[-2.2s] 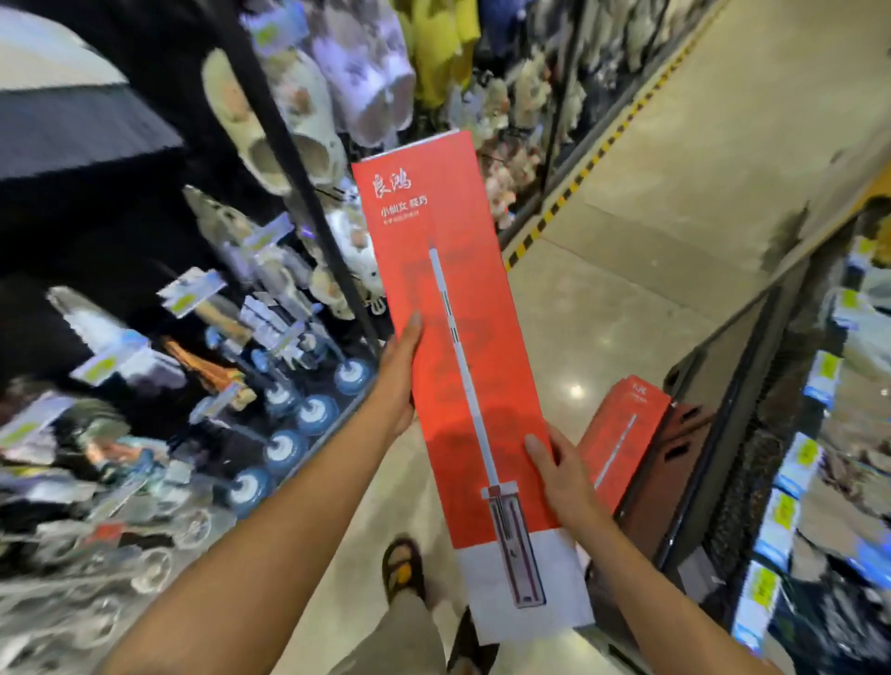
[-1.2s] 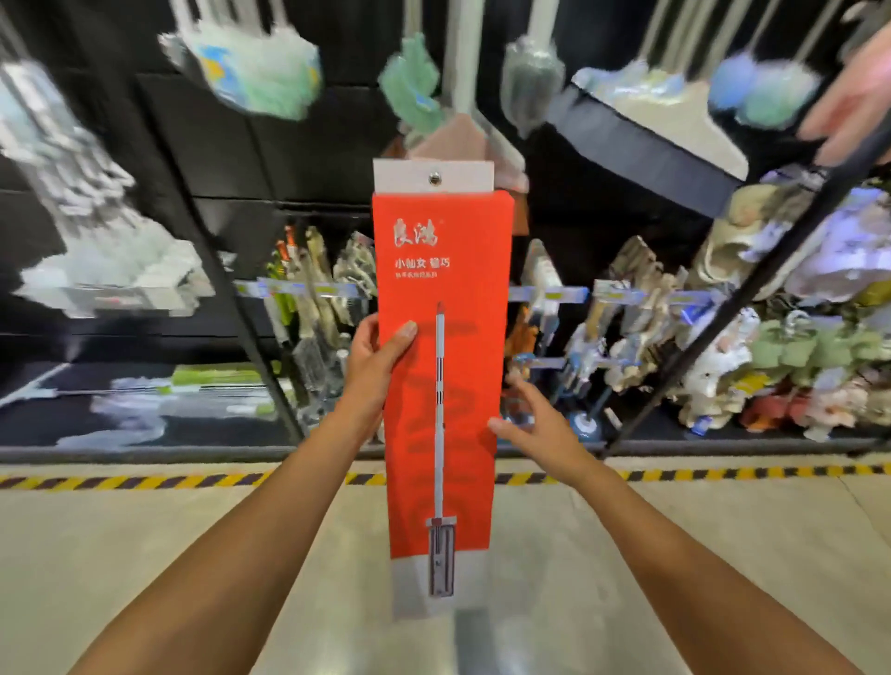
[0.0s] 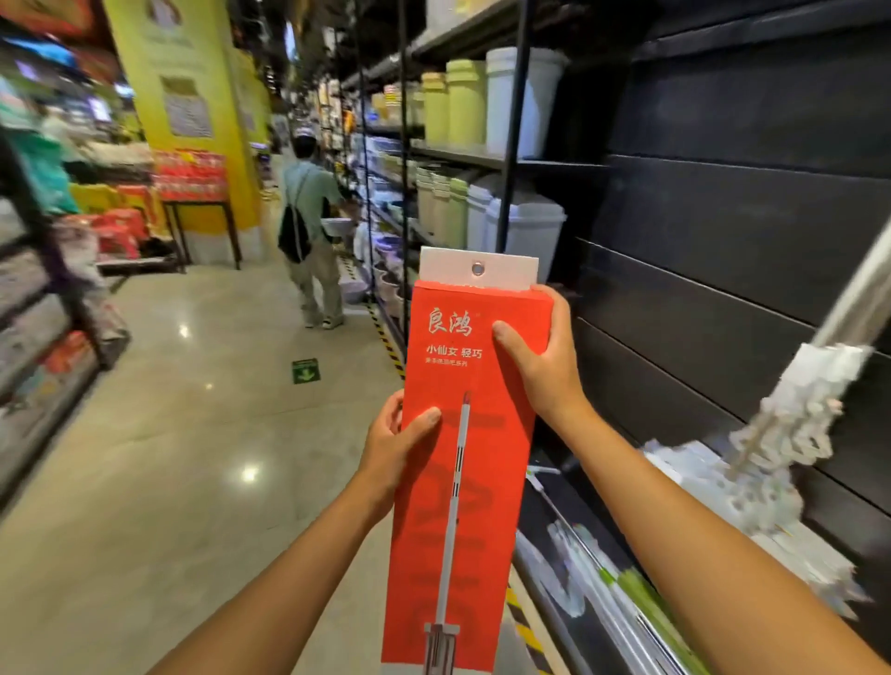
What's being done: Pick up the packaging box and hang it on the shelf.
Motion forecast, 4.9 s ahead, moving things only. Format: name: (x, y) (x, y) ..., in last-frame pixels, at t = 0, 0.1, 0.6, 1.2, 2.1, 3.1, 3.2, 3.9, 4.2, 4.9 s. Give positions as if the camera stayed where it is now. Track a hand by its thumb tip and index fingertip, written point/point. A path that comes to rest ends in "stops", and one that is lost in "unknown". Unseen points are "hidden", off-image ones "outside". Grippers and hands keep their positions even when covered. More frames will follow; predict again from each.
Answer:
red and white mop box: (458, 487) (435, 438) (400, 328) (473, 251) (533, 154) (556, 146) (560, 147) (588, 149) (589, 152) (578, 163)
left hand: (441, 412)/(428, 393) (415, 379)/(404, 366) (390, 296)/(384, 294) (477, 234)/(481, 235) (540, 130)/(551, 126) (564, 118)/(575, 120) (566, 117)/(578, 120) (596, 117)/(604, 119) (597, 121)/(604, 121) (587, 185)/(588, 169)
right hand: (495, 324)/(529, 292) (462, 300)/(489, 272) (419, 234)/(442, 216) (502, 184)/(528, 170) (557, 80)/(580, 42) (575, 65)/(596, 44) (580, 65)/(603, 46) (617, 75)/(646, 58) (619, 79)/(644, 61) (598, 169)/(633, 150)

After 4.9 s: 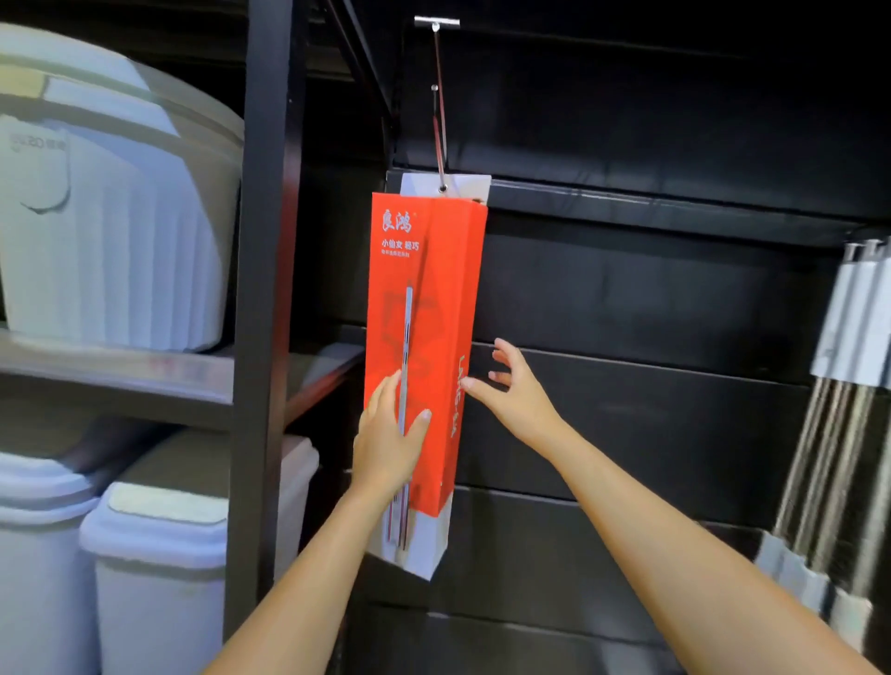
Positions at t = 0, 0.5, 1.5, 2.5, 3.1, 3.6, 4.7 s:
red and white mop box: (418, 379) (416, 413) stops
left hand: (428, 415)/(400, 375) outside/(581, 614) unknown
right hand: (466, 388)/(499, 345) outside/(704, 660) unknown

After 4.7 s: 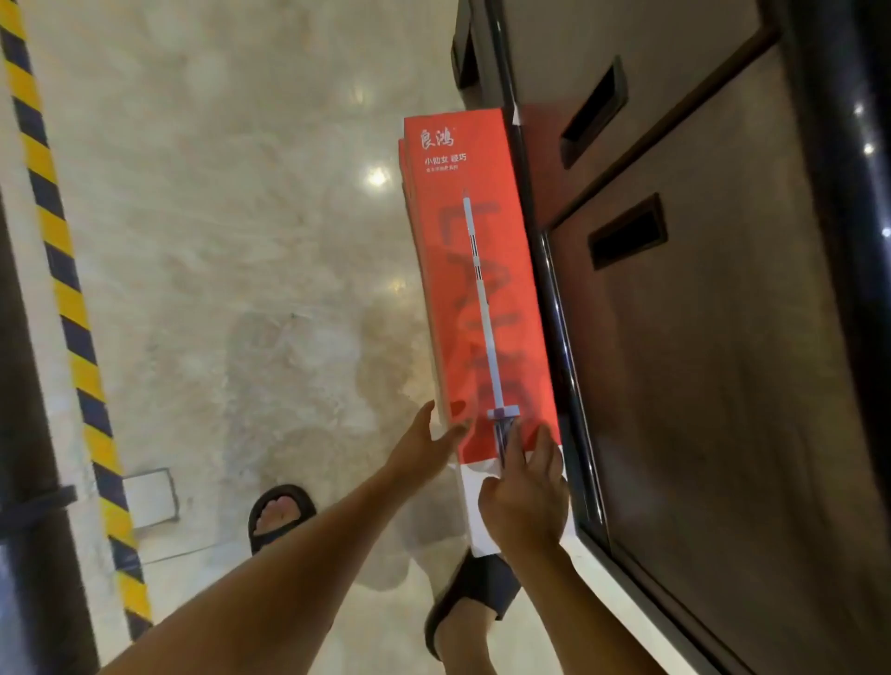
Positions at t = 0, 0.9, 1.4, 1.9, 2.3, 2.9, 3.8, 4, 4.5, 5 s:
red and white mop box: (483, 313) (412, 320) (290, 113) hidden hidden hidden hidden hidden hidden hidden
left hand: (472, 418)/(442, 401) (382, 502)/(358, 441) outside/(76, 437) unknown
right hand: (486, 488)/(515, 433) (471, 331)/(498, 316) unknown

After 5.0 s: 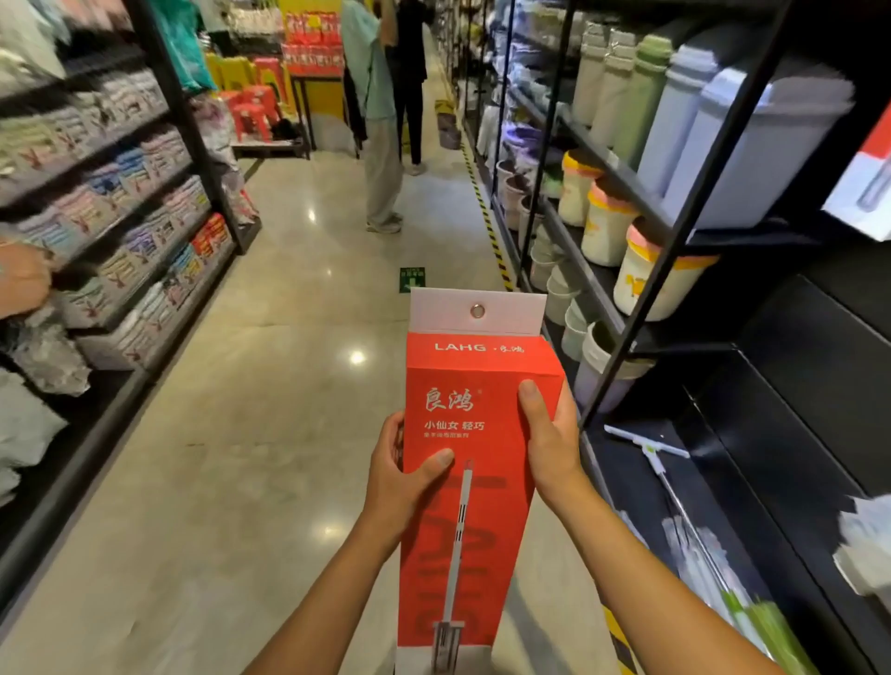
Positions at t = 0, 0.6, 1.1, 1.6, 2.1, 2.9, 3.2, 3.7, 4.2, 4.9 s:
red and white mop box: (462, 529) (586, 362) (703, 283) (803, 159) (853, 81) outside outside outside outside outside
left hand: (453, 451)/(424, 411) (603, 297)/(588, 283) (739, 205)/(729, 202) (848, 57)/(858, 65) outside outside outside outside outside outside
right hand: (515, 374)/(526, 357) (675, 245)/(685, 257) (834, 148)/(858, 150) outside outside outside outside outside outside outside

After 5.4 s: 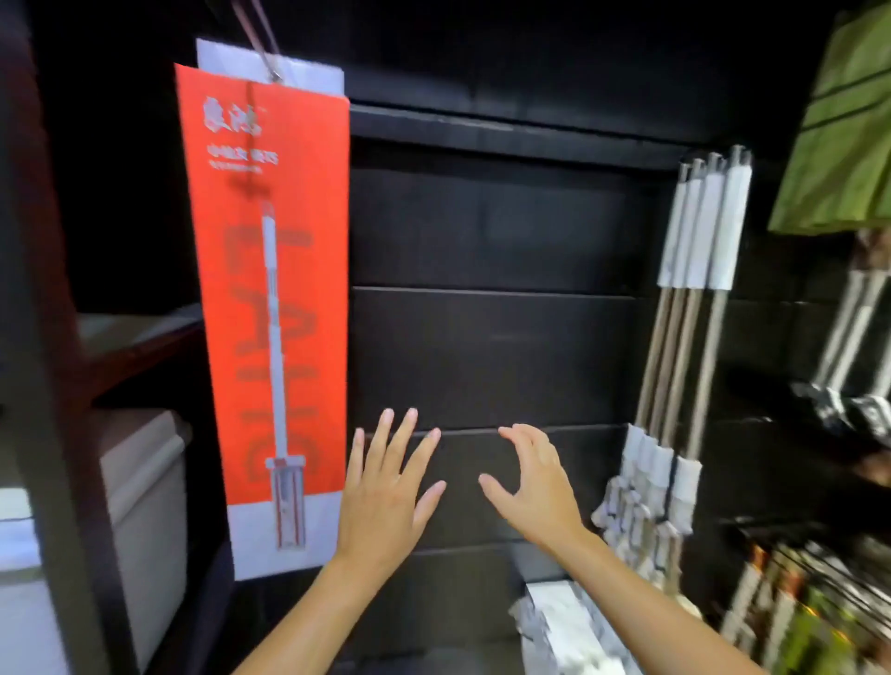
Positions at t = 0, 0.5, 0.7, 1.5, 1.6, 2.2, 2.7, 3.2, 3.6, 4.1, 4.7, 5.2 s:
left hand: (438, 483)/(430, 433) outside outside outside outside outside outside outside outside outside outside outside
right hand: (484, 476)/(501, 430) outside outside unknown

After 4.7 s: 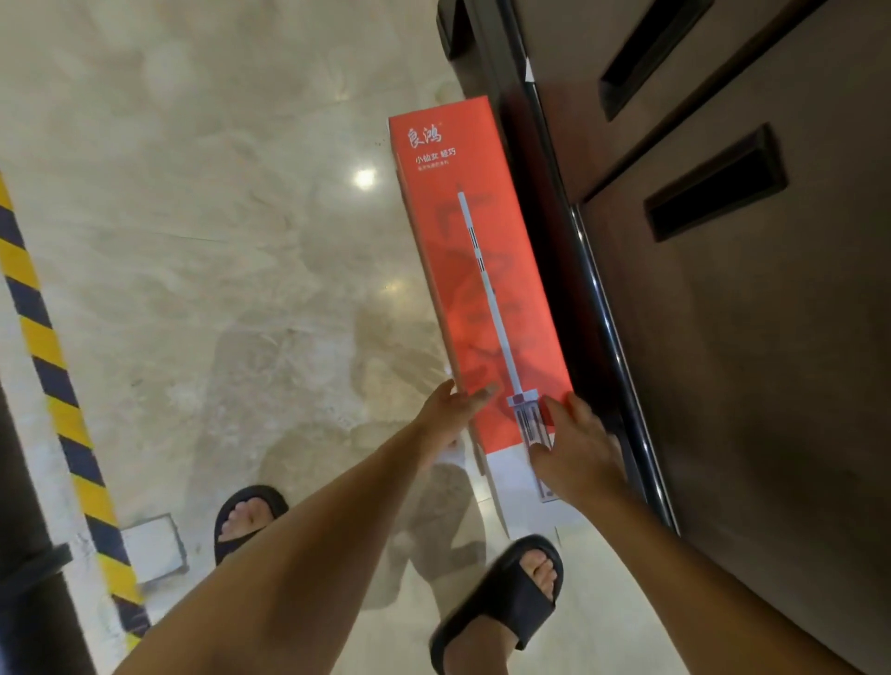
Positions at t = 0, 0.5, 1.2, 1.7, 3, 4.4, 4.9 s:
red and white mop box: (490, 299) (456, 320) (295, 97) hidden hidden hidden hidden
left hand: (498, 385)/(476, 386) (462, 427)/(441, 405) outside/(163, 459) unknown
right hand: (533, 445)/(544, 397) (515, 447)/(527, 402) unknown

